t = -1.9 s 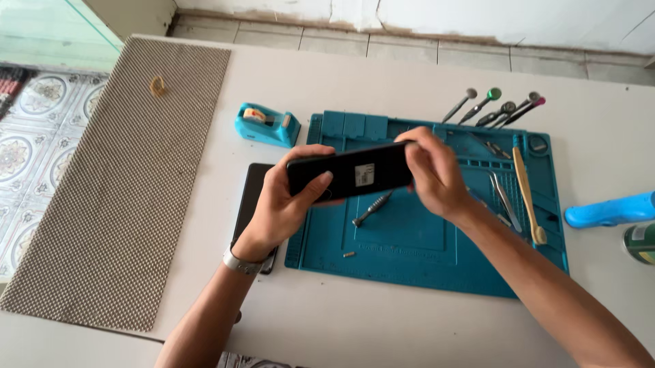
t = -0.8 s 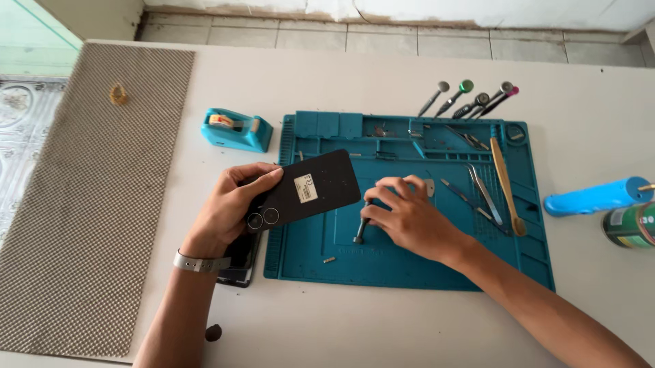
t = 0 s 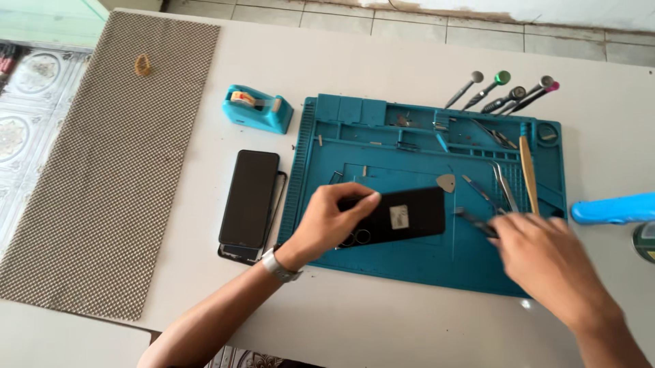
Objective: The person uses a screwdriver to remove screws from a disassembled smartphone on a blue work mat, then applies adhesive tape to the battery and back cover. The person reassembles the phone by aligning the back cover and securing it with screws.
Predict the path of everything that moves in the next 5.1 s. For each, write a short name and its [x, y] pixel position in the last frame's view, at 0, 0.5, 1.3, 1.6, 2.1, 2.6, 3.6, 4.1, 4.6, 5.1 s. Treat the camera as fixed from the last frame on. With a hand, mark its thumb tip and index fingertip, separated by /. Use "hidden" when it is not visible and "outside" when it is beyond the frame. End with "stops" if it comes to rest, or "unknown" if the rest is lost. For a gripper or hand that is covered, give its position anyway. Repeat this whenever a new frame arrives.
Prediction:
black smartphone with white sticker: [390, 218] [396, 220] [398, 220] [401, 219] [403, 204] stops
dark gray ribbed precision screwdriver: [479, 224] [512, 227] stops
left hand: [376, 199]/[376, 200] [391, 205]/[384, 193] [367, 256]/[371, 195] [371, 249]/[371, 196] [372, 231]/[369, 182] [360, 231]/[362, 182] [360, 227]/[367, 204] [379, 229]/[380, 204] [382, 231]/[384, 210] [385, 229]/[382, 210]
right hand: [486, 245]/[489, 222] [412, 250]/[411, 197] [413, 256]/[411, 203] [417, 252]/[413, 203] [511, 202]/[518, 173] [427, 238]/[429, 184] [414, 237]/[405, 203] [418, 231]/[404, 201] [418, 232]/[407, 203] [321, 128]/[316, 115]

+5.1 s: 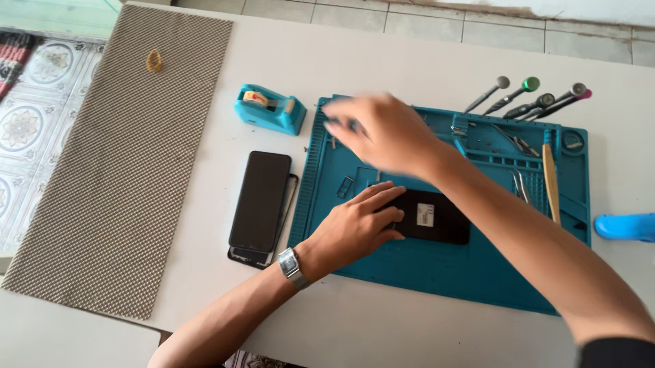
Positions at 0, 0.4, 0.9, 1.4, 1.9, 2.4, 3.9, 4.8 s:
left hand: [400, 238]/[397, 217] [398, 237]/[396, 216] [398, 236]/[393, 217] [398, 236]/[395, 216] [400, 236]/[396, 216] [399, 242]/[400, 214] [420, 246]/[416, 240] [422, 241]/[424, 233]
right hand: [336, 131]/[331, 118] [279, 102]/[294, 101] [274, 96]/[287, 100] [295, 107]/[303, 113] [309, 120]/[308, 117] [427, 229]/[433, 228] [443, 245]/[447, 245] [436, 243]/[440, 239]

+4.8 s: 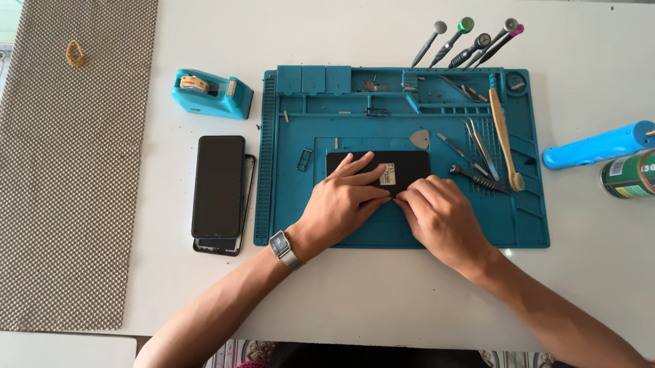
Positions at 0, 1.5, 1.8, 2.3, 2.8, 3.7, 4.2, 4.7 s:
black smartphone with white sticker: [379, 175] [376, 173] [377, 173] [362, 171] [369, 172] [369, 172] [369, 172] [385, 173]
left hand: [385, 202]/[386, 194] [374, 205]/[387, 192] [373, 207]/[384, 193] [383, 213]/[378, 183] [204, 99]/[188, 59] [201, 95]/[211, 73] [198, 97]/[202, 63] [386, 190]/[372, 141]
right hand: [398, 202]/[401, 197] [411, 200]/[411, 193] [408, 206]/[405, 196] [350, 171]/[354, 160] [218, 74]/[224, 76] [233, 84]/[246, 89] [257, 90]/[261, 86] [414, 153]/[412, 146]

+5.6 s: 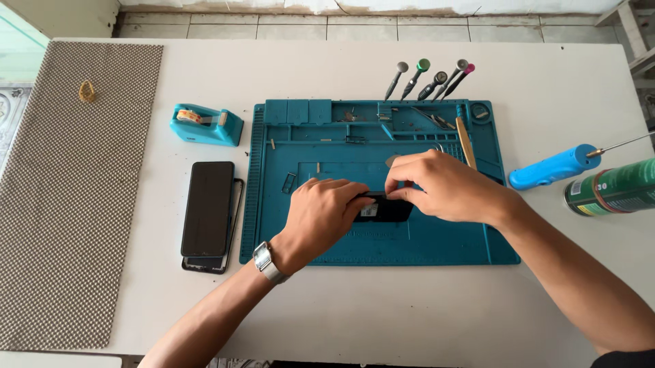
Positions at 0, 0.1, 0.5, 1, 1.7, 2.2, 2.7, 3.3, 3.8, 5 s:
left hand: [370, 199]/[362, 196] [369, 200]/[362, 197] [366, 199]/[361, 197] [367, 198]/[361, 195] [369, 198]/[362, 196] [370, 198]/[363, 196] [371, 200]/[363, 198] [374, 209]/[369, 191] [373, 214]/[375, 196] [365, 200]/[364, 189]
right hand: [396, 196]/[394, 194] [394, 194]/[391, 195] [387, 196]/[385, 197] [383, 193]/[388, 194] [388, 197]/[398, 195] [389, 197]/[397, 191] [389, 204]/[382, 193] [390, 208]/[385, 198] [383, 215]/[378, 194] [402, 199]/[400, 204]

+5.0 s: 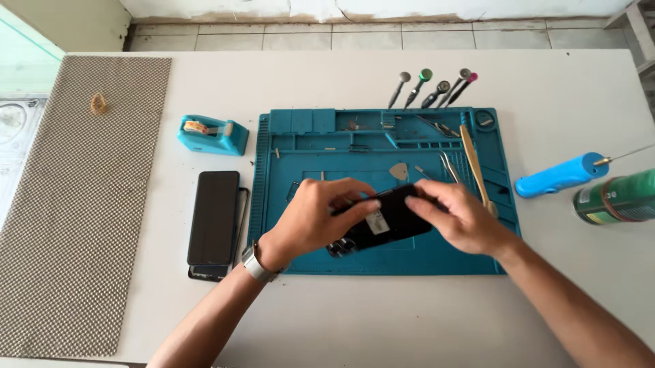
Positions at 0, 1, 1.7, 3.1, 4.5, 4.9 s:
black smartphone with white sticker: [375, 221] [376, 185] [357, 206] [355, 203] [383, 196] [395, 213]
left hand: [370, 206]/[369, 195] [351, 229]/[345, 169] [344, 236]/[336, 180] [202, 135]/[210, 113] [401, 225]/[384, 165] [421, 221]/[410, 194]
right hand: [408, 205]/[405, 209] [414, 172]/[403, 173] [331, 178]/[335, 157] [237, 121]/[241, 125] [421, 197]/[412, 199] [441, 217]/[435, 214]

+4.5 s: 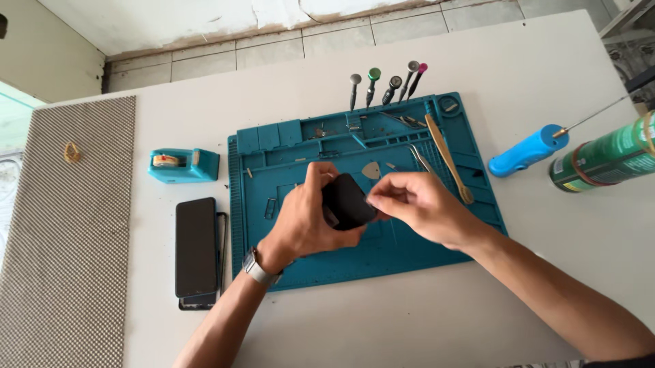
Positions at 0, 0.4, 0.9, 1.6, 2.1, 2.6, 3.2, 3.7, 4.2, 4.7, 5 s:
black smartphone with white sticker: [346, 202] [355, 219] [352, 218] [353, 221] [354, 221] [350, 221] [351, 224] [336, 219] [335, 243] [350, 264] [352, 264]
dark gray ribbed precision screwdriver: hidden hidden hidden hidden hidden hidden hidden [416, 215] [404, 205] [413, 243] [414, 257]
left hand: [361, 231]/[336, 174] [373, 226]/[358, 201] [374, 230]/[358, 201] [366, 222]/[358, 199] [361, 214]/[358, 200] [348, 208]/[346, 187] [356, 213]/[356, 201] [360, 228]/[329, 197] [364, 264]/[332, 225] [380, 289]/[350, 242] [380, 286]/[351, 243]
right hand: [375, 200]/[370, 202] [388, 220]/[384, 217] [381, 224]/[381, 213] [384, 214]/[373, 210] [373, 215]/[372, 201] [368, 213]/[368, 200] [367, 215]/[369, 206] [418, 214]/[425, 200] [417, 226]/[426, 220] [402, 265]/[398, 238] [401, 275]/[399, 247]

